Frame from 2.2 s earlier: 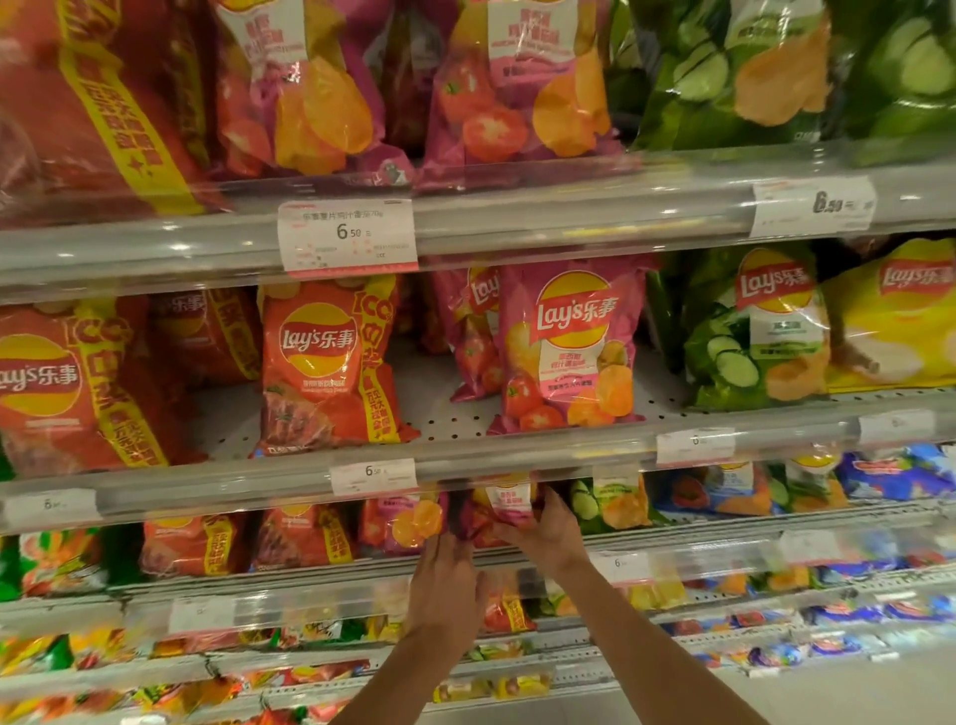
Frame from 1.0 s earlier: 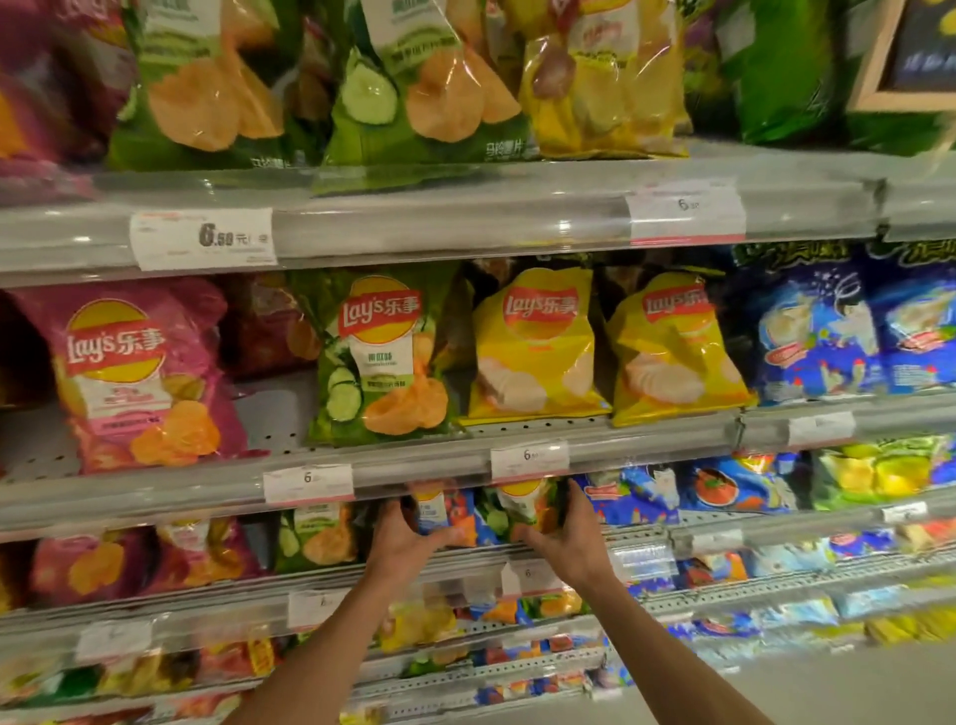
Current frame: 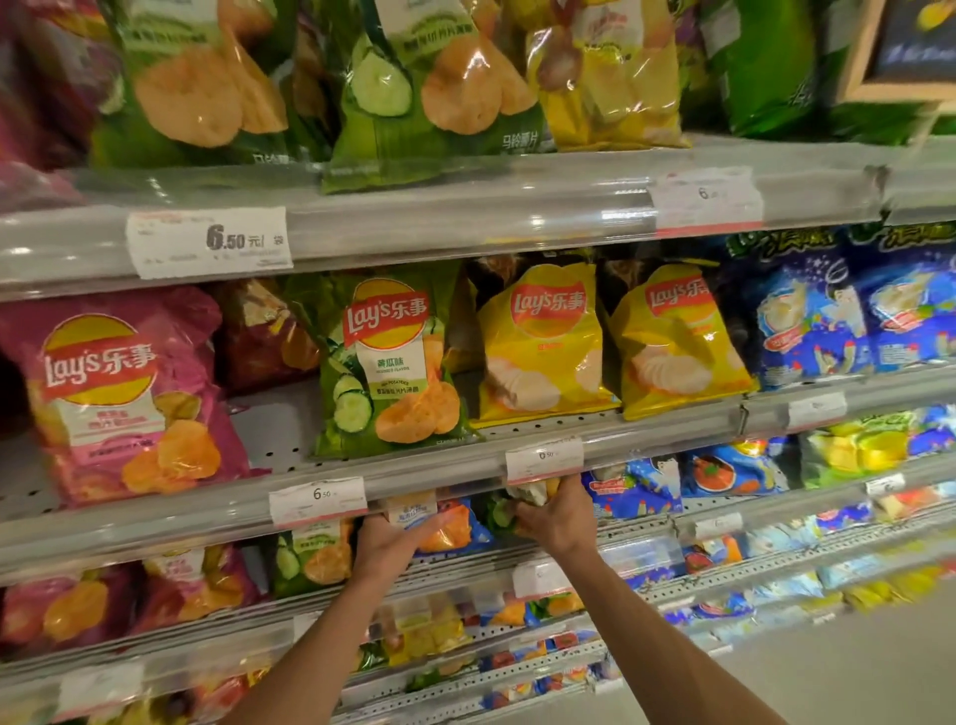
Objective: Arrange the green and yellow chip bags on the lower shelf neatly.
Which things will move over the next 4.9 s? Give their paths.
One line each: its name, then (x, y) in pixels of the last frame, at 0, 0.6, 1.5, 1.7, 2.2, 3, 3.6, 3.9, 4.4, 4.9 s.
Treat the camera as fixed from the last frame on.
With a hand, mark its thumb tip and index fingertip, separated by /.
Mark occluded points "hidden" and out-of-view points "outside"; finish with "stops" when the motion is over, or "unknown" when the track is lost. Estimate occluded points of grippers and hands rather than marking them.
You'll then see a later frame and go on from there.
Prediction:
green cucumber Lay's bag: (523, 501) (653, 511) (614, 535) (563, 543) (431, 540) (408, 534) (421, 534) stops
blue Lay's bag with white label: (433, 525) (512, 511) (526, 512) (528, 511) stops
left hand: (447, 513)/(416, 514) (524, 501)/(483, 504) (546, 549)/(491, 506) (482, 551)/(456, 534) (397, 644)/(379, 603) (396, 609)/(382, 566) (492, 600)/(489, 585) (597, 555)/(593, 546) (667, 517)/(640, 512) (670, 481)/(629, 469)
right hand: (509, 506)/(548, 471) (635, 548)/(670, 511) (603, 571)/(630, 522) (554, 586)/(580, 530) (423, 562)/(456, 515) (397, 540)/(444, 504) (523, 558)/(522, 544) (669, 535)/(668, 532) (765, 486)/(779, 472) (718, 469)/(742, 434)

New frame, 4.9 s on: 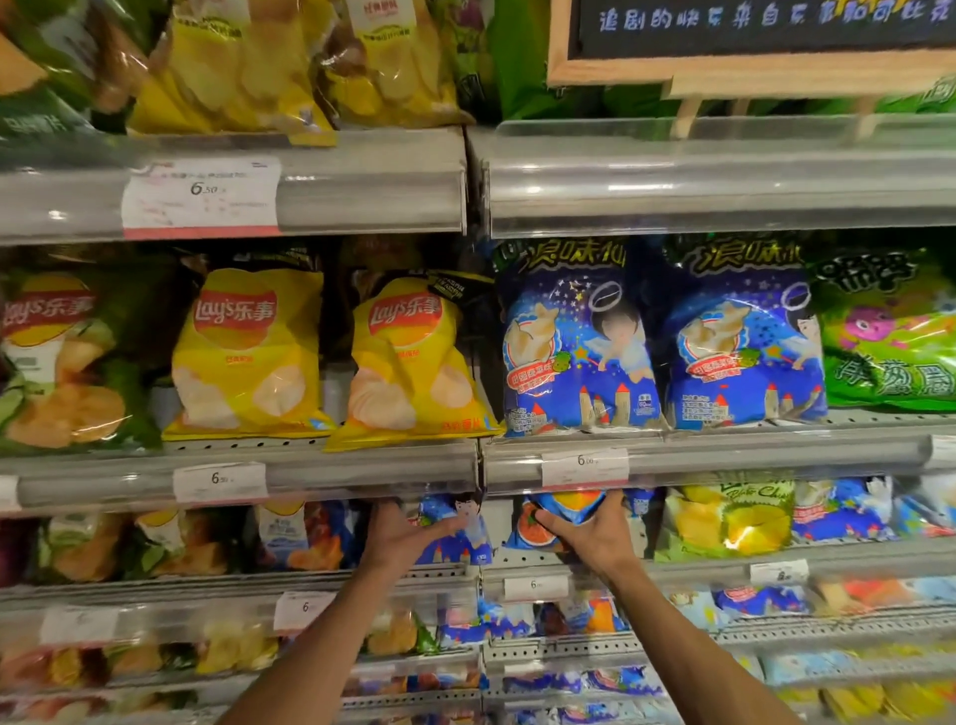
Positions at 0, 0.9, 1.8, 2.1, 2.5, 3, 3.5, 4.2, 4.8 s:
blue Lonely God snack bag: (448, 528) (469, 528) (566, 529) (550, 528) (557, 528) (566, 528) stops
blue Lay's bag with black top: (560, 514) (594, 531) (686, 586) (672, 582) (564, 583) (438, 524) (417, 523) (420, 535) (420, 535)
left hand: (464, 526)/(435, 505) (476, 512)/(432, 533) (586, 520)/(540, 502) (583, 547)/(543, 519) (448, 583)/(416, 578) (395, 608)/(370, 548) (393, 621)/(367, 552) (489, 590)/(430, 549) (733, 566)/(669, 549)
right hand: (538, 519)/(587, 481) (580, 549)/(614, 526) (682, 631)/(708, 590) (667, 627)/(695, 591) (554, 626)/(583, 582) (429, 514)/(462, 509) (395, 535)/(439, 514) (497, 586)/(521, 560) (844, 556)/(873, 555)

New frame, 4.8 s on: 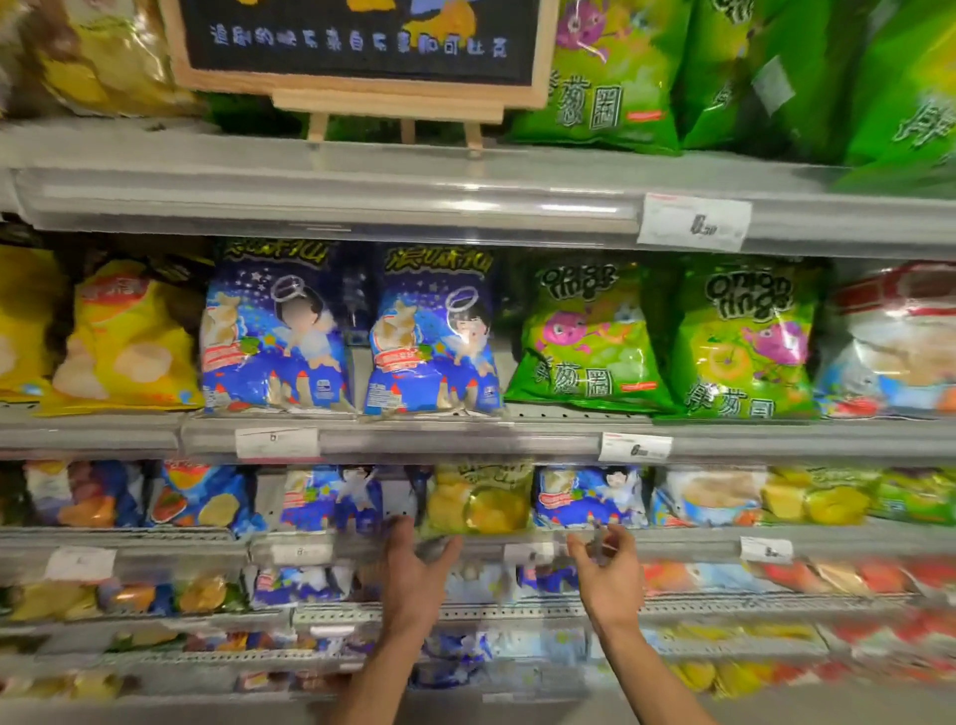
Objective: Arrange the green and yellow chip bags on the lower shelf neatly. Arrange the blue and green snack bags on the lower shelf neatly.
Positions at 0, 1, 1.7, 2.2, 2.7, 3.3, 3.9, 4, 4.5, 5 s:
green durian potato chip bag: (476, 499) (486, 499) (503, 498) (600, 498) (595, 498) (604, 499) stops
blue Lonely God snack bag: (590, 496) (578, 499) (636, 516) (726, 545) (696, 552) (491, 505) (460, 504) stops
left hand: (460, 540)/(420, 524) (494, 499)/(453, 471) (497, 501)/(474, 502) (606, 495)/(568, 505) (583, 511)/(542, 494) (419, 591)/(421, 537) (433, 560)/(425, 518) (434, 559)/(426, 517) (436, 558)/(424, 521) (630, 565)/(642, 555)
right hand: (570, 537)/(598, 538) (572, 494)/(598, 475) (628, 532)/(656, 510) (718, 581)/(739, 559) (692, 595)/(713, 567) (482, 497)/(526, 465) (450, 502)/(491, 474) (449, 506)/(503, 472) (490, 533)/(524, 498) (723, 551)/(730, 540)

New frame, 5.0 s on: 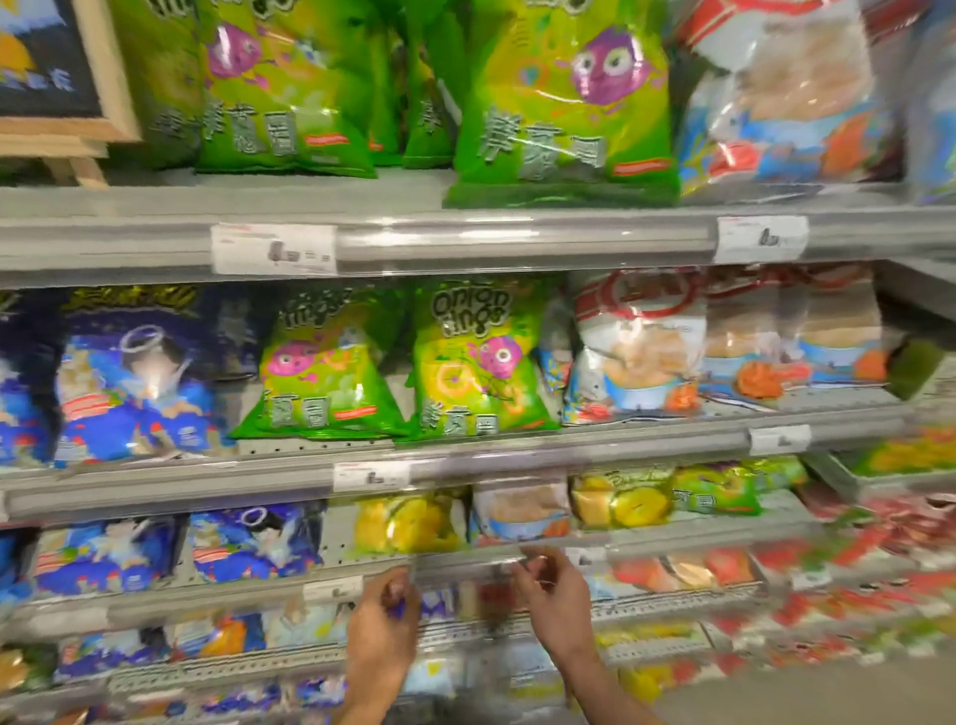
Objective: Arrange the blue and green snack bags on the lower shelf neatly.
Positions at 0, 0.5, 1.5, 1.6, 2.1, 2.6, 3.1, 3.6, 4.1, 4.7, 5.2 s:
white shrimp flakes bag: (521, 511) (527, 510) (550, 509) (556, 507) (616, 500) (607, 505) (619, 493) stops
green durian potato chip bag: (623, 498) (629, 501) (667, 503) (697, 507) (768, 551) (729, 564) (559, 541) (507, 514) (500, 516) (502, 498) (502, 498)
left hand: (413, 596)/(416, 584) (545, 526)/(498, 499) (555, 507)/(527, 504) (569, 505)/(541, 509) (604, 497)/(602, 507) (630, 511)/(586, 494) (492, 643)/(477, 573) (486, 608)/(470, 541) (490, 598)/(470, 538) (481, 645)/(456, 624) (483, 622)/(480, 609)
right hand: (512, 570)/(522, 557) (637, 517)/(677, 490) (661, 500)/(706, 480) (685, 516)/(713, 498) (749, 594)/(772, 564) (730, 614)/(741, 578) (562, 576)/(578, 531) (502, 507)/(522, 493) (499, 520)/(516, 499) (561, 604)/(564, 588) (578, 603)/(595, 583)

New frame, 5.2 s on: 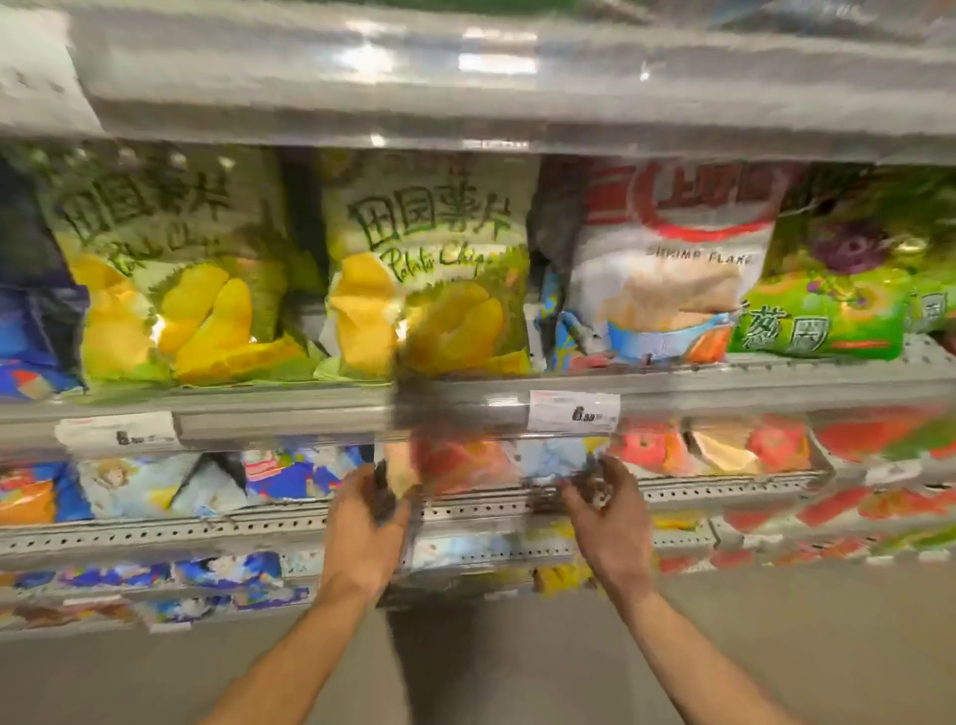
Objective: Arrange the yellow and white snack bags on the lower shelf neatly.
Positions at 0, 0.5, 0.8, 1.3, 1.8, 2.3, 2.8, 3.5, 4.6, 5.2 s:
peach-colored grapefruit chip bag: (448, 465) (442, 444) (440, 448) (456, 453) (552, 452) (564, 453) (575, 454) stops
pale blue corn stick bag: (556, 457) (544, 436) (539, 443) (598, 456) (701, 491) (596, 493) (443, 461) (446, 459) (474, 459) (474, 459)
pale blue corn stick bag: (157, 486) (157, 486) (157, 486) (157, 486) (157, 486) (157, 486) (157, 486) (157, 486) (182, 477) (186, 476)
left hand: (408, 500)/(402, 481) (459, 441)/(416, 457) (457, 446)/(407, 469) (469, 445)/(423, 458) (568, 445)/(558, 448) (514, 472)/(506, 462) (356, 573)/(352, 516) (365, 561)/(361, 511) (156, 482)/(143, 434) (158, 473)/(140, 482)
right hand: (557, 482)/(586, 457) (530, 438)/(551, 433) (526, 442)/(551, 460) (585, 458)/(626, 444) (673, 531)/(700, 508) (581, 533)/(605, 496) (434, 446)/(474, 444) (428, 470)/(480, 434) (278, 464)/(323, 442) (275, 457)/(330, 457)

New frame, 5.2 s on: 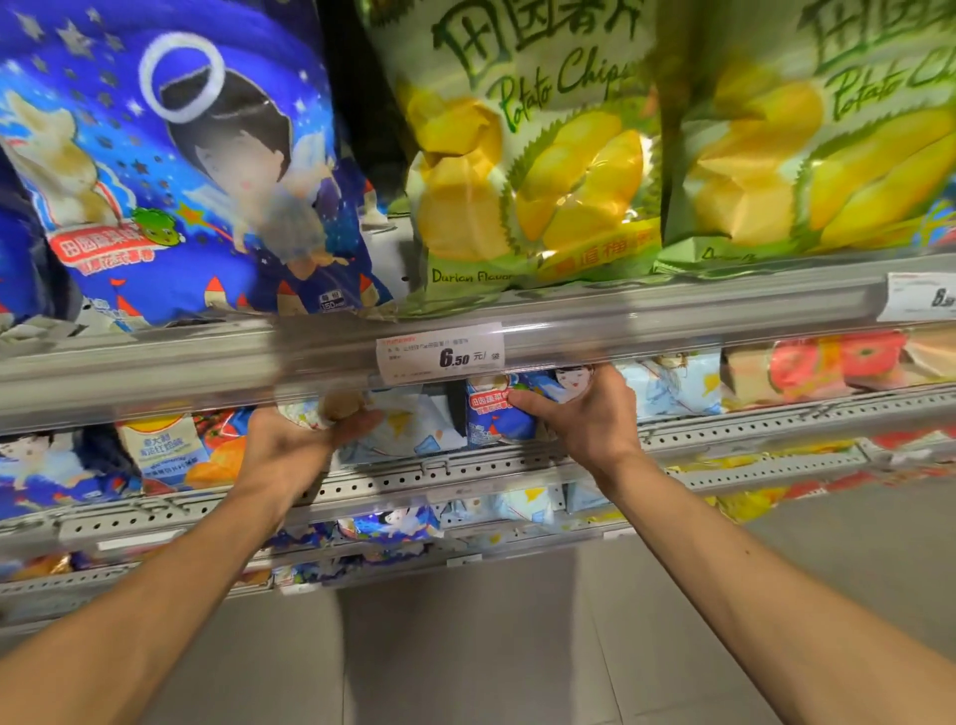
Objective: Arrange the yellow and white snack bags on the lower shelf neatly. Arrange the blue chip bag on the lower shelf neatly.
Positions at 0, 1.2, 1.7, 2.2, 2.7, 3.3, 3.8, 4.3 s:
pale blue corn stick bag: (373, 425) (493, 401) (566, 401) stops
blue Lonely God snack bag: (526, 405) (649, 451) (402, 467) (357, 431) (373, 429) stops
blue Lay's bag with white label: (182, 448) (182, 448) (182, 448) (182, 448) (182, 448) (182, 448) (194, 447) (220, 446)
blue Lonely God snack bag: (52, 471) (52, 471) (52, 471) (52, 471) (52, 471) (52, 471) (100, 465) (128, 460)
left hand: (372, 418)/(346, 431) (536, 420)/(514, 409) (224, 562)/(250, 491) (257, 579)/(244, 491) (276, 559)/(249, 477) (106, 559)/(87, 514) (9, 472)/outside (13, 458)/(3, 458)
right hand: (507, 390)/(552, 388) (636, 501)/(645, 454) (382, 497)/(419, 451) (335, 420)/(388, 407) (344, 428)/(414, 389) (300, 471)/(333, 438) (88, 480)/(230, 407) (173, 454)/(239, 418)

